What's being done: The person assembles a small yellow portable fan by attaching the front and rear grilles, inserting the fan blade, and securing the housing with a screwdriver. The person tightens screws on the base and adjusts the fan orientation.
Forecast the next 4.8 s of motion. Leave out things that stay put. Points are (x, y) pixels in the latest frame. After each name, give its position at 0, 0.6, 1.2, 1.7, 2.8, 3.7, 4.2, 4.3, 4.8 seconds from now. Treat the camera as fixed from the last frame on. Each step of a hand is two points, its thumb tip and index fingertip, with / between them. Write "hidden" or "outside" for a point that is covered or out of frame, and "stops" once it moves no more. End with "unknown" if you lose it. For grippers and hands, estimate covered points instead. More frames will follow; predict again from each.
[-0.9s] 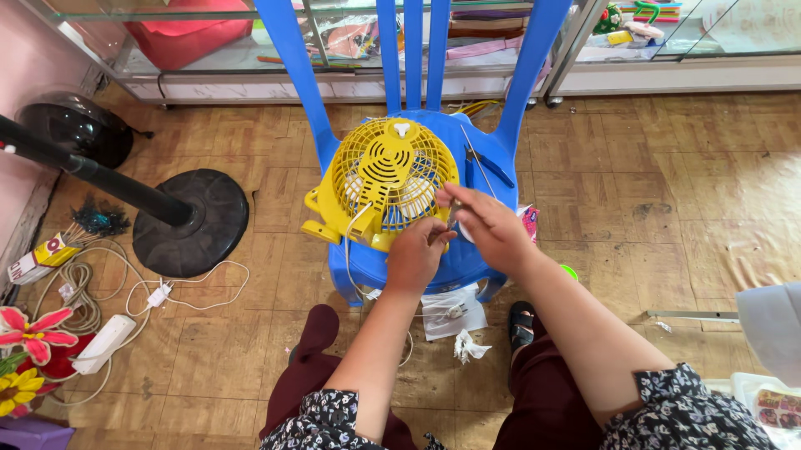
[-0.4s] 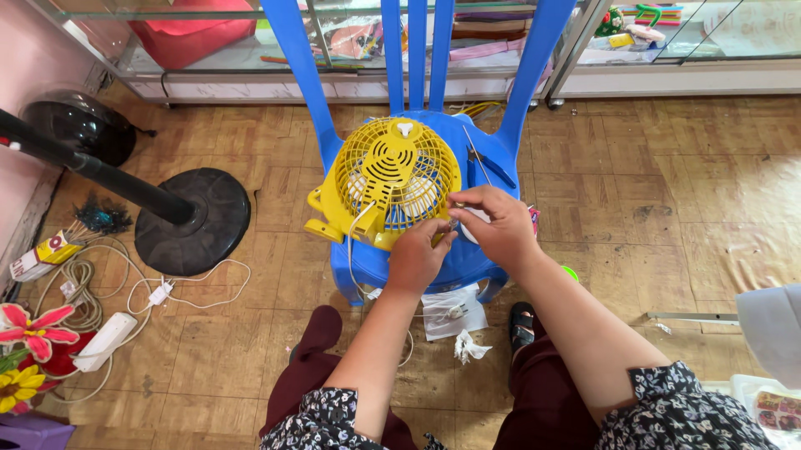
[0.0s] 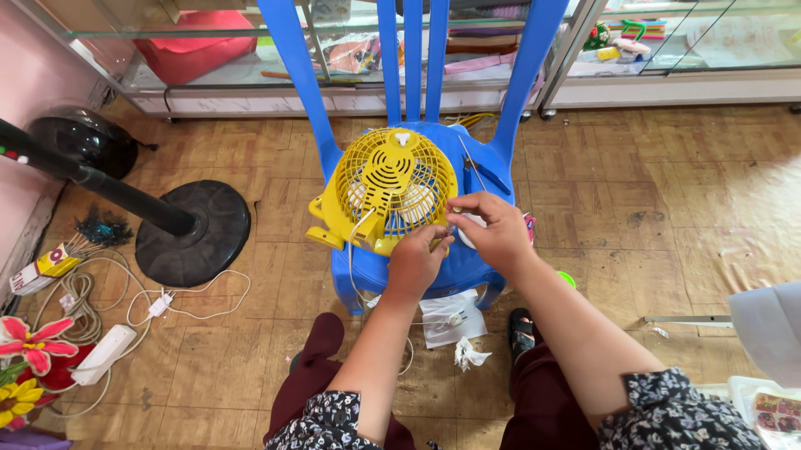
small yellow fan: (390, 190) (390, 190) (390, 190) (390, 190) (400, 188) (402, 192) stops
small thin screwdriver: (449, 220) (445, 223) (447, 220) (445, 222) (444, 218) (556, 247) (558, 246) (559, 245) hidden
left hand: (452, 240)/(445, 233) (449, 239)/(446, 231) (450, 241)/(444, 230) (446, 241)/(444, 228) (447, 239)/(442, 233) (431, 269)/(442, 256) (378, 284)/(400, 260) (382, 290)/(400, 261) (410, 270)/(403, 240)
right hand: (450, 220)/(453, 206) (449, 228)/(442, 206) (445, 222)/(448, 205) (439, 225)/(441, 210) (443, 219)/(449, 201) (487, 223)/(479, 214) (488, 218)/(487, 218) stops

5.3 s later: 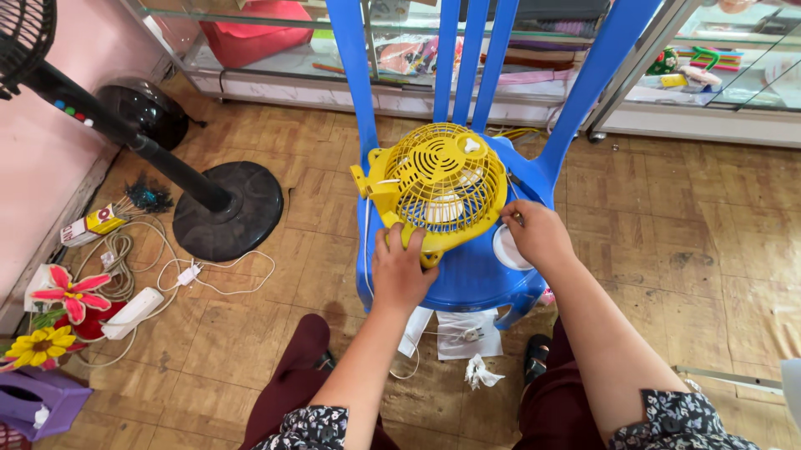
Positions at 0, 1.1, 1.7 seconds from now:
small yellow fan: (437, 188) (408, 217) (404, 217)
left hand: (438, 271)/(423, 230) (374, 291)/(377, 262) (374, 291)/(375, 263)
right hand: (505, 219)/(506, 213) (467, 254)/(467, 246) (467, 267)/(457, 257)

